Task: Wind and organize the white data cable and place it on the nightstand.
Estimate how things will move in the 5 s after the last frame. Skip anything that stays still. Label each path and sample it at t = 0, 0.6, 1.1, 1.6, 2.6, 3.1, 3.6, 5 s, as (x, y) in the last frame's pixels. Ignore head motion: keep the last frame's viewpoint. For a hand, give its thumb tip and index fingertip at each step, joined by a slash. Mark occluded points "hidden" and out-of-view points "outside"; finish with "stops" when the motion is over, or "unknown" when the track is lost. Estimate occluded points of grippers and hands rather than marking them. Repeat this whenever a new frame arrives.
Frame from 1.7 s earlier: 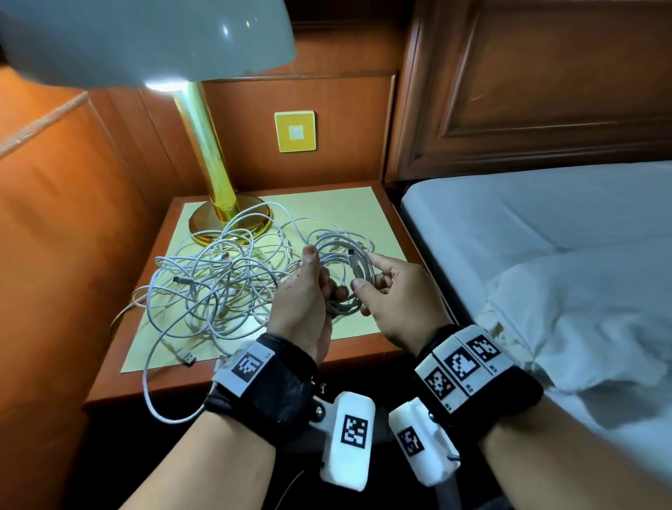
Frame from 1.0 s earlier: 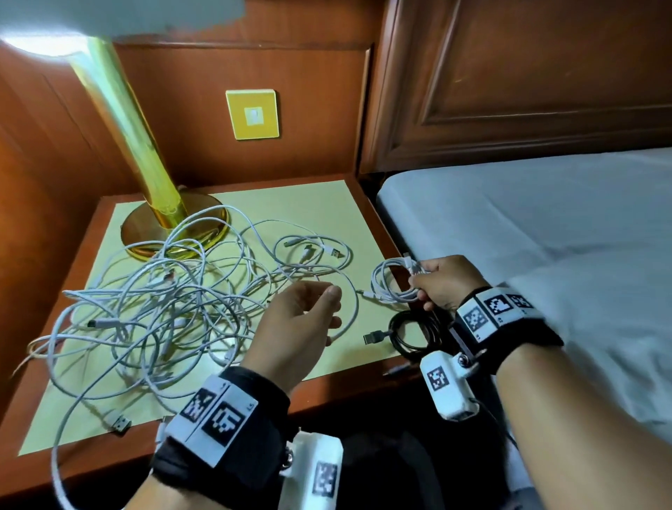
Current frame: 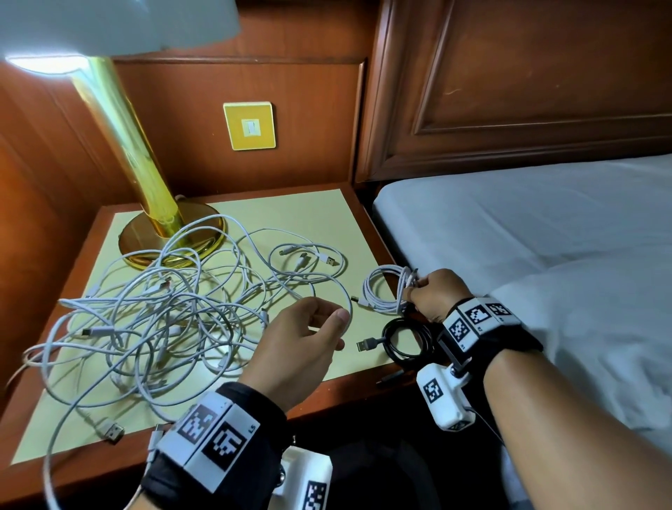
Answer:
coiled white data cable: (388, 289) (359, 247) outside (282, 505) (385, 350) (398, 336) (390, 326) (377, 341)
left hand: (343, 302)/(346, 314) (350, 302)/(342, 306) outside (256, 479)/outside (355, 342)/(361, 342) (377, 341)/(359, 318) (381, 335)/(357, 314) (336, 323)/(345, 331)
right hand: (404, 292)/(413, 304) (368, 253)/(369, 258) outside outside (383, 336)/(384, 331) (422, 322)/(415, 337) (412, 334)/(399, 320) (397, 369)/(396, 318)

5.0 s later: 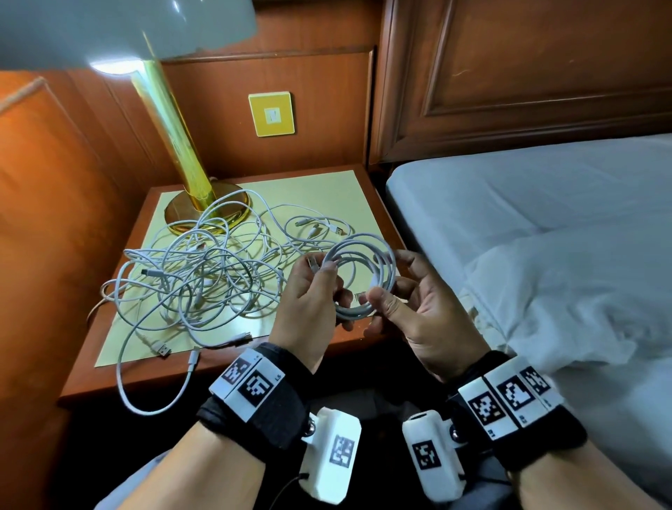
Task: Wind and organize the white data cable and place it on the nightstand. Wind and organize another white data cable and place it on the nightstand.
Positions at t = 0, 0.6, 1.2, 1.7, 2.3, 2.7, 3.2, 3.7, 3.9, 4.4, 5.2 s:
coiled white data cable: (359, 276) (354, 286) (355, 284) (349, 281) (359, 262) (366, 279) (357, 281) (382, 246) (399, 237) (396, 224) (372, 253)
left hand: (329, 264)/(335, 269) (325, 251)/(335, 266) (327, 248)/(335, 261) (317, 246)/(328, 259) (325, 248)/(333, 255) (333, 260)/(337, 256) (328, 260)/(340, 266) (318, 251)/(327, 252) (306, 258)/(306, 253) (285, 258)/(292, 254) (286, 269)/(292, 263)
right hand: (369, 292)/(375, 258) (372, 312)/(367, 291) (372, 311)/(373, 295) (353, 325)/(355, 307) (392, 274)/(388, 277) (380, 279)/(386, 263) (372, 289)/(381, 255) (395, 252)/(401, 227) (413, 242)/(416, 226) (408, 219)/(407, 202) (376, 269)/(370, 256)

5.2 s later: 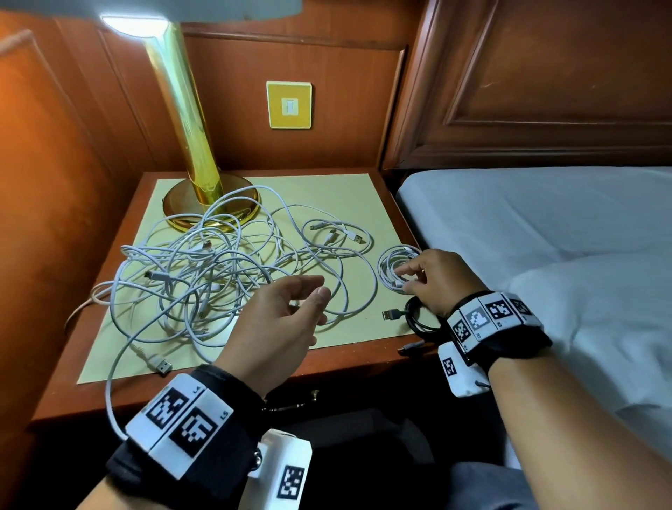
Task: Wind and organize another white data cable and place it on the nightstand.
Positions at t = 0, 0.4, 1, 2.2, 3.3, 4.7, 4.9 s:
white USB data cable: hidden hidden (155, 397) (103, 388) (40, 357) (108, 324) (92, 325)
left hand: (323, 284)/(325, 275) (266, 307)/(275, 296) (137, 364)/(138, 360) (94, 363)/(93, 370) outside (101, 325)/(50, 295) (102, 336)/(126, 332)
right hand: (402, 284)/(395, 270) (367, 270)/(370, 257) (248, 322)/(285, 323) (178, 346)/(186, 313) (197, 318)/(217, 292) (160, 284)/(170, 283) (130, 291)/(136, 286)

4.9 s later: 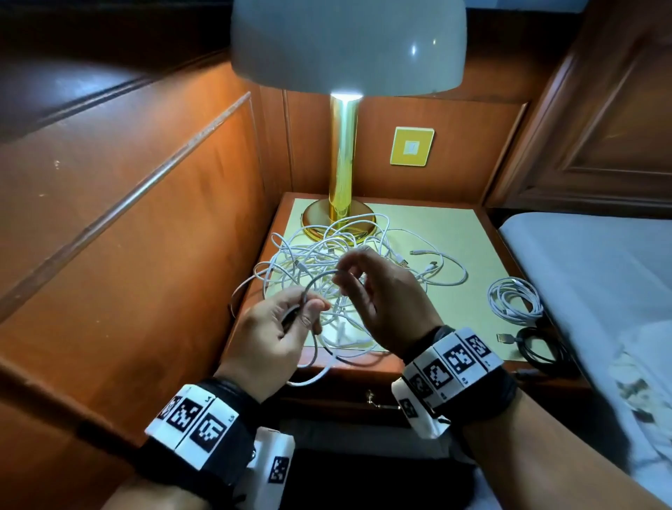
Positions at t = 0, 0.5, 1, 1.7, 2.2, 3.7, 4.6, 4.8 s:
white USB data cable: (311, 292) (309, 259) (307, 233) (304, 225) (268, 277) (244, 273) (348, 296) (352, 306)
left hand: (317, 300)/(326, 302) (232, 258)/(267, 282) (249, 278)/(265, 274) (272, 303)/(285, 279) (286, 283)/(307, 295) (248, 277)/(264, 304) (344, 328)/(349, 333) (346, 334)/(344, 311)
right hand: (336, 273)/(339, 271) (370, 273)/(365, 269) (390, 255)/(381, 259) (359, 272)/(355, 268) (329, 336)/(338, 295) (362, 250)/(380, 266) (351, 273)/(354, 252) (346, 267)/(354, 245)

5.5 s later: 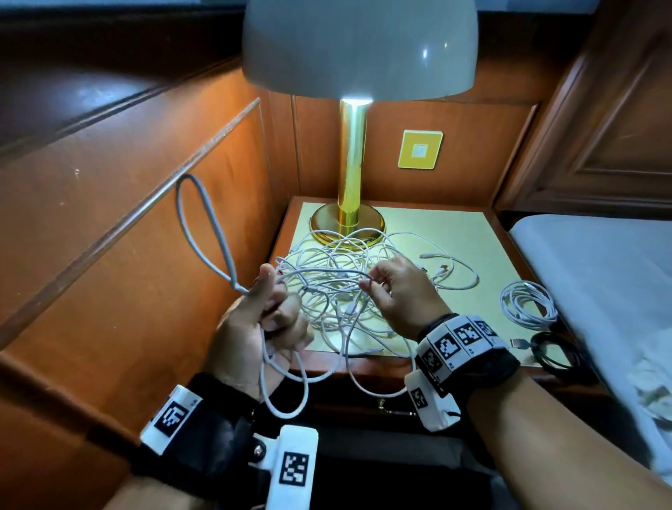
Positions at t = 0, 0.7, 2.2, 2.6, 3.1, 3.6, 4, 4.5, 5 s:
white USB data cable: (257, 300) (231, 304) (217, 294) (223, 295) (253, 301) (262, 302) (264, 299) (256, 292) (258, 294)
left hand: (271, 263)/(268, 306) (264, 277)/(261, 298) (232, 259)/(234, 305) (243, 260)/(251, 295) (282, 279)/(300, 289) (297, 295)/(301, 311) (300, 295)/(304, 309) (282, 275)/(288, 306) (282, 278)/(291, 307)
right hand: (362, 281)/(369, 283) (357, 299)/(358, 270) (374, 287)/(386, 266) (367, 286)/(361, 258) (358, 257)/(349, 246) (370, 256)/(365, 240) (374, 273)/(368, 264) (396, 272)/(387, 245) (389, 279)/(376, 241)

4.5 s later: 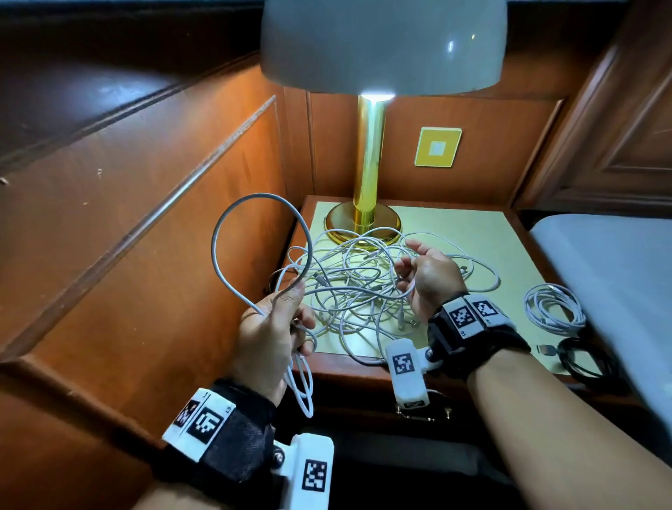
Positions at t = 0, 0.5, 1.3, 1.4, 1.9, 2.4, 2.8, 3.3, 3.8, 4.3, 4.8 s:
white USB data cable: (275, 294) (277, 296) (361, 343) (381, 364) outside (561, 409) outside (648, 397) (623, 400) (631, 399) (646, 403)
left hand: (301, 277)/(308, 308) (301, 280)/(311, 310) (351, 352)/(324, 351) (358, 393)/(344, 361) outside/(457, 432) (502, 422)/(467, 405) (554, 378)/(576, 381) (646, 384)/(624, 343) (598, 356)/(610, 371) (601, 341)/(618, 359) (603, 350)/(618, 352)
right hand: (416, 274)/(406, 246) (409, 280)/(395, 242) (503, 352)/(443, 283) (509, 408)/(453, 335) (545, 499)/(544, 499) outside outside (654, 379)/(625, 382) (664, 389)/(645, 383) (662, 383)/(652, 380) outside

